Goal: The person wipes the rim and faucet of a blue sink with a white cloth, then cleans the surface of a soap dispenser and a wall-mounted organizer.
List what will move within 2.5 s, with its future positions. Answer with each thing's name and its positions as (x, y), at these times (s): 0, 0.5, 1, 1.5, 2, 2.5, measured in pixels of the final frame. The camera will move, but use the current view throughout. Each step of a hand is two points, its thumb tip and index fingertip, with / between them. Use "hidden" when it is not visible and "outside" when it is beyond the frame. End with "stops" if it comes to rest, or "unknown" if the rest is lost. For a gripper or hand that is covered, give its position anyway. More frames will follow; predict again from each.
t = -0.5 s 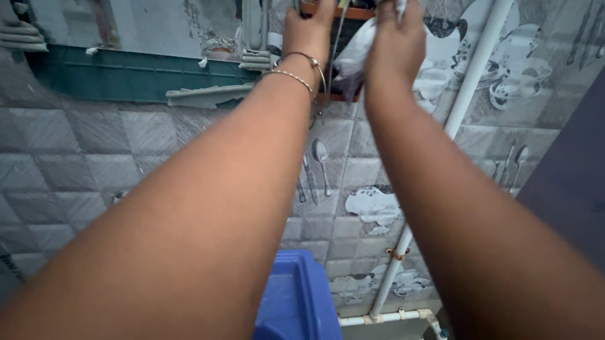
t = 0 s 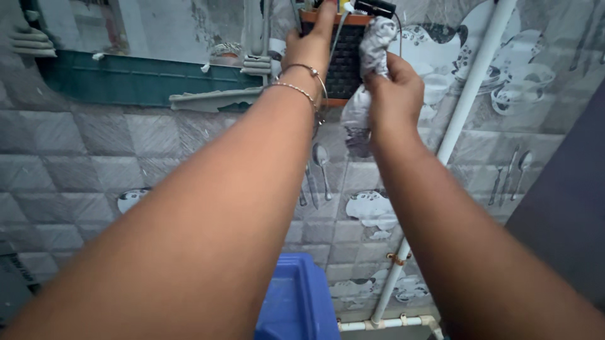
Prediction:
white cloth: (367, 83) (374, 80) (359, 53) (342, 53) (339, 84) (367, 89)
left hand: (334, 6)/(295, 30) outside/(310, 26) (327, 0)/(298, 15) (327, 21)/(351, 44) (326, 3)/(346, 35) (330, 4)/(344, 39)
right hand: (369, 74)/(373, 53) (381, 71)/(385, 52) (362, 47)/(375, 23) (351, 77)/(352, 51) (359, 91)/(353, 64) (375, 76)/(380, 59)

